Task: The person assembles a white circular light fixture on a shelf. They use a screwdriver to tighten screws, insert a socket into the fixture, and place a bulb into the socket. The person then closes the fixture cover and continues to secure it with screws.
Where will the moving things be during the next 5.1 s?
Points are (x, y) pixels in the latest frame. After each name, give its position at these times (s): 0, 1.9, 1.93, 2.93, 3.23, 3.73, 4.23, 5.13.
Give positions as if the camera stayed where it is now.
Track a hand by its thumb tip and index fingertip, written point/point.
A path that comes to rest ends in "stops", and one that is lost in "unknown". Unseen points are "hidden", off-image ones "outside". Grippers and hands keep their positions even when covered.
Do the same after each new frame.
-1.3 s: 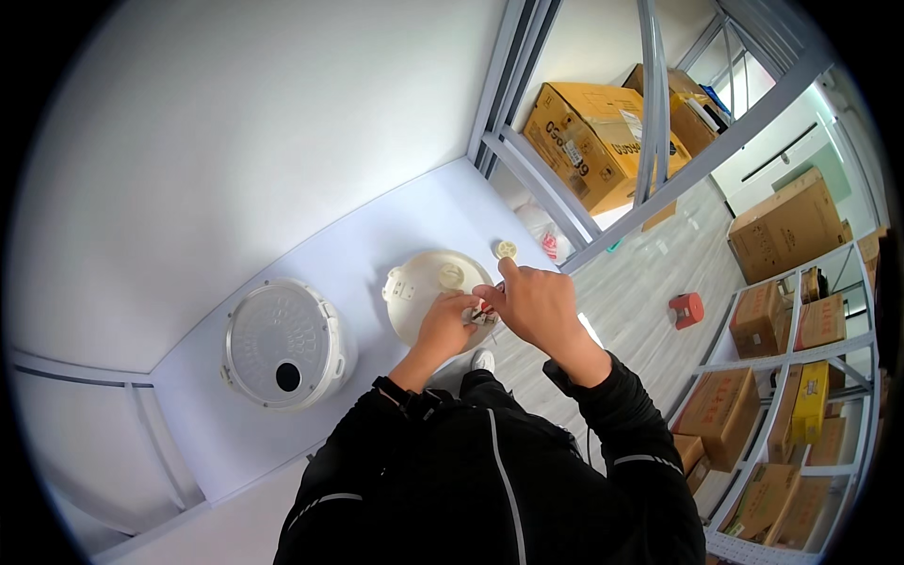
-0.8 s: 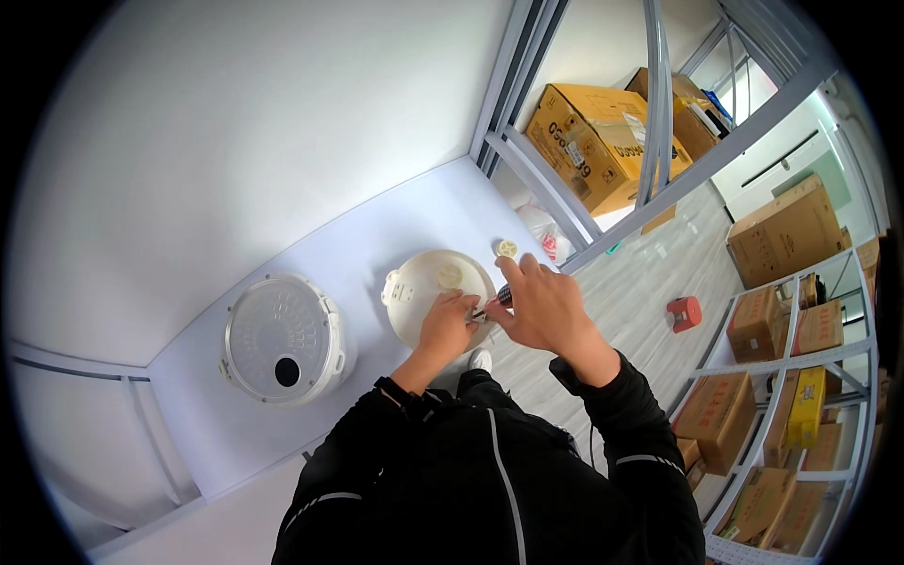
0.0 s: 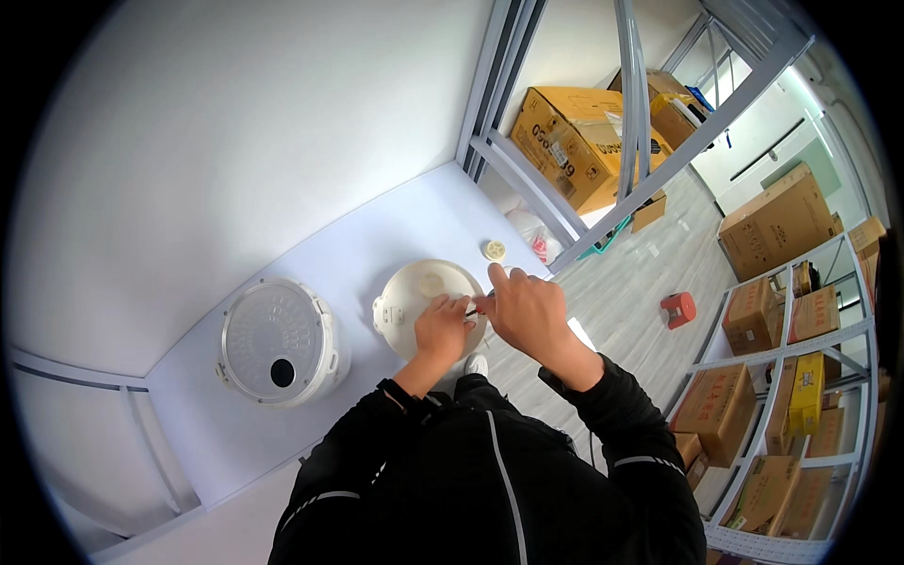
red and white screwdriver: (489, 301) (548, 274) (552, 270) (646, 267) (648, 259) (650, 246) (638, 243) (605, 253)
left hand: (468, 325)/(465, 300) (428, 317)/(419, 295) (429, 316)/(420, 295) (501, 291)/(498, 286) (496, 290)/(498, 291) (526, 253)/(528, 247) (530, 267)/(533, 258) (511, 284)/(513, 271)
right hand: (490, 309)/(500, 280) (551, 271)/(569, 246) (554, 269)/(574, 244) (642, 270)/(654, 247) (644, 265)/(653, 241) (656, 264)/(672, 230) (655, 259)/(666, 223) (623, 257)/(616, 237)

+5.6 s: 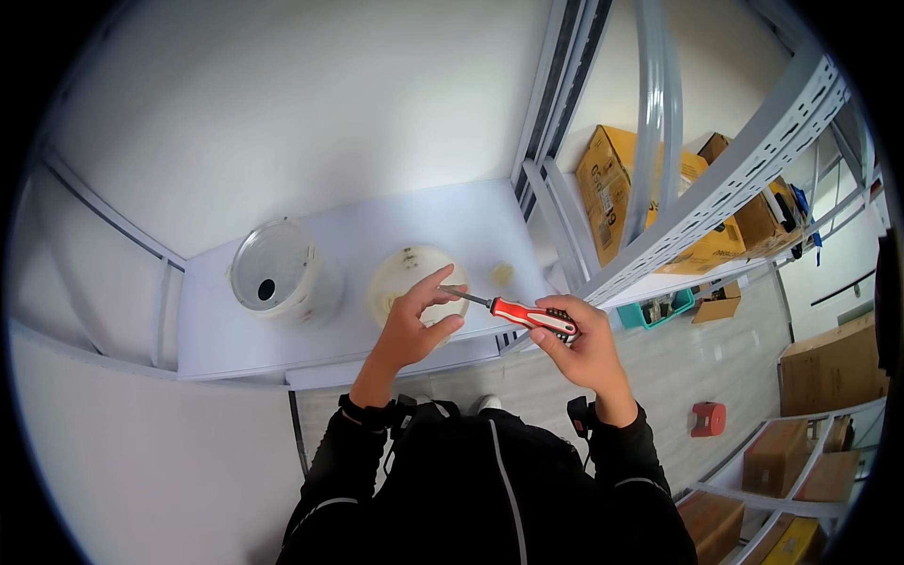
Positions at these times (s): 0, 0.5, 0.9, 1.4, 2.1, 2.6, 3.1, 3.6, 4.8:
red and white screwdriver: (518, 314) (472, 332) (462, 336) (452, 334) (449, 321) (458, 324) (451, 313) (455, 314) (460, 308)
small metal screw: (442, 288) (430, 317) (426, 321) hidden hidden hidden hidden hidden hidden
left hand: (459, 319)/(451, 267) (432, 338)/(436, 298) (437, 340)/(443, 324) (441, 339)/(447, 328) (444, 340)/(447, 328) (447, 339)/(446, 326) (447, 336)/(445, 323) (446, 334)/(444, 323) (446, 330)/(441, 315)
right hand: (531, 334)/(540, 307) (479, 344)/(488, 327) (466, 348)/(477, 334) (455, 343)/(465, 330) (454, 321)/(478, 298) (466, 326)/(490, 308) (444, 310)/(464, 286) (454, 316)/(465, 289) (475, 317)/(469, 299)

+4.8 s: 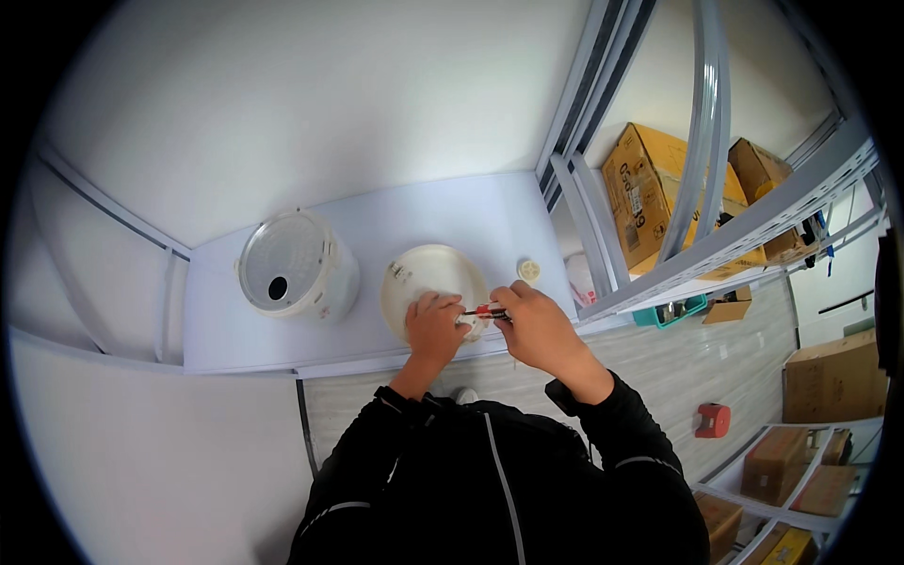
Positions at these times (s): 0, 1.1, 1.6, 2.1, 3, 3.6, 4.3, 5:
red and white screwdriver: (487, 312) (617, 335) (606, 319) (569, 303) (556, 318) (535, 311) (490, 317) (483, 315)
small metal screw: hidden hidden hidden (487, 282) (480, 311) (468, 312) (454, 312) hidden
left hand: (466, 328)/(462, 313) (535, 305)/(535, 303) (531, 291)/(528, 288) (484, 287)/(483, 277) (474, 316)/(482, 306) (472, 332)/(476, 294) (460, 350)/(463, 308) (459, 352)/(467, 312)
right hand: (502, 321)/(498, 303) (618, 361)/(638, 340) (611, 344)/(628, 323) (585, 322)/(599, 297) (580, 333)/(581, 307) (549, 321)/(557, 295) (499, 333)/(501, 310) (478, 319)/(508, 305)

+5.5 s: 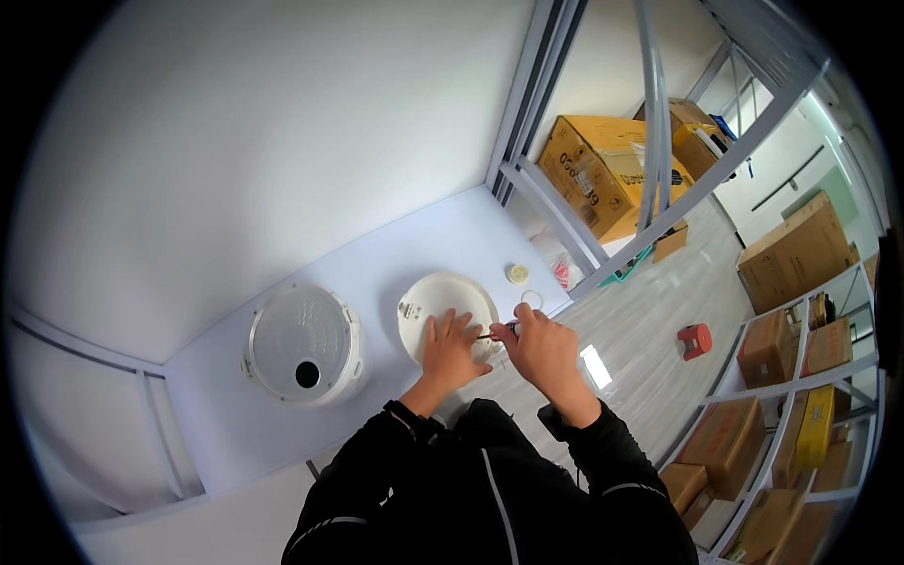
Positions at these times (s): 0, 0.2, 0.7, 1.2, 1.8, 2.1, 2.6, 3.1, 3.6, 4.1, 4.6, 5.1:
red and white screwdriver: (504, 331) (503, 335) (505, 334) (508, 330) (505, 329) (503, 330) (502, 324) (501, 319) (563, 285) (663, 309) (654, 312) (538, 325)
thin white ring: (531, 301) (531, 301) (531, 301) (531, 301) (531, 301) (531, 301) (531, 301) (531, 301) (528, 303) (524, 304) (534, 302) (524, 339)
left hand: (487, 369)/(478, 329) (487, 369)/(478, 329) (486, 370)/(477, 329) (484, 368)/(476, 327) (484, 367)/(476, 327) (484, 366)/(477, 326) (487, 364)/(476, 326) (487, 362)/(475, 324) (482, 352)/(466, 311) (530, 321)/(529, 311) (538, 309)/(536, 308) (516, 335)/(512, 331)
right hand: (499, 333)/(520, 314) (503, 339)/(521, 317) (497, 335)/(524, 321) (508, 335)/(523, 319) (499, 337)/(519, 304) (492, 330)/(512, 303) (496, 325)/(509, 296) (504, 323)/(515, 309) (555, 293)/(566, 273) (662, 303)/(675, 285) (644, 308)/(649, 295) (530, 333)/(525, 316)

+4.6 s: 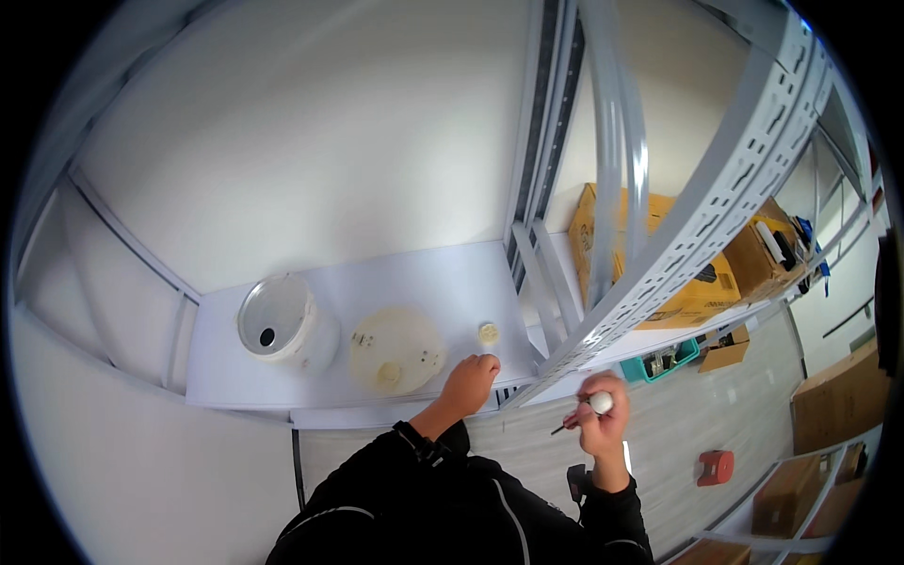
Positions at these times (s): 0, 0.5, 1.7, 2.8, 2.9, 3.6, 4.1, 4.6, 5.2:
red and white screwdriver: (585, 411) (469, 380) (413, 364) (413, 362) (412, 363) (414, 367) (414, 365) (417, 361) (412, 355)
thin white ring: (492, 363) (446, 387) (396, 372) (395, 369) (394, 370) (397, 372) (397, 370) stops
left hand: (494, 371)/(494, 370) (441, 380)/(442, 376) (389, 374)/(389, 371) (389, 369)/(391, 365) (389, 368)/(391, 365) (399, 386)/(393, 366) (391, 380)/(394, 366) (389, 370)/(393, 364) (392, 377)/(390, 362)
right hand: (576, 403)/(584, 390) (459, 384)/(460, 368) (407, 370)/(410, 366) (407, 368)/(407, 364) (406, 368)/(407, 365) (408, 376)/(411, 363) (410, 373)/(412, 360) (406, 364)/(415, 360) (399, 357)/(411, 353)

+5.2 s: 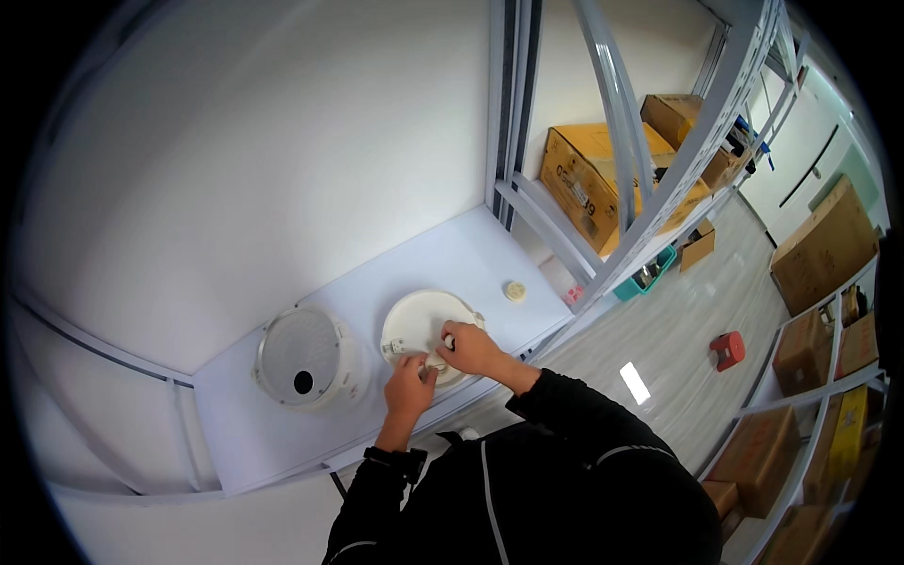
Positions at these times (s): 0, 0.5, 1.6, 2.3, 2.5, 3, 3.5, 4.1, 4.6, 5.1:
red and white screwdriver: (449, 342) (546, 287) (626, 281) (538, 325) (498, 355) (444, 392) (435, 394) (441, 393) (447, 405) (443, 344)
cream plastic socket: (514, 291) (514, 291) (554, 260) (506, 334) (464, 360) (400, 388) (404, 386) (403, 393) (406, 393) (412, 343)
left hand: (436, 372)/(426, 358) (461, 335)/(448, 320) (562, 274)/(547, 249) (506, 353)/(483, 318) (462, 376)/(439, 345) (417, 394)/(399, 385) (406, 400)/(399, 388) (412, 408)/(389, 381) (415, 410)/(380, 373) (410, 369)/(378, 341)
right hand: (438, 348)/(447, 340) (536, 298)/(535, 273) (610, 290)/(606, 270) (514, 349)/(498, 312) (476, 376)/(453, 347) (421, 400)/(407, 376) (412, 402)/(404, 371) (419, 401)/(411, 375) (423, 385)/(406, 372) (426, 356)/(415, 328)

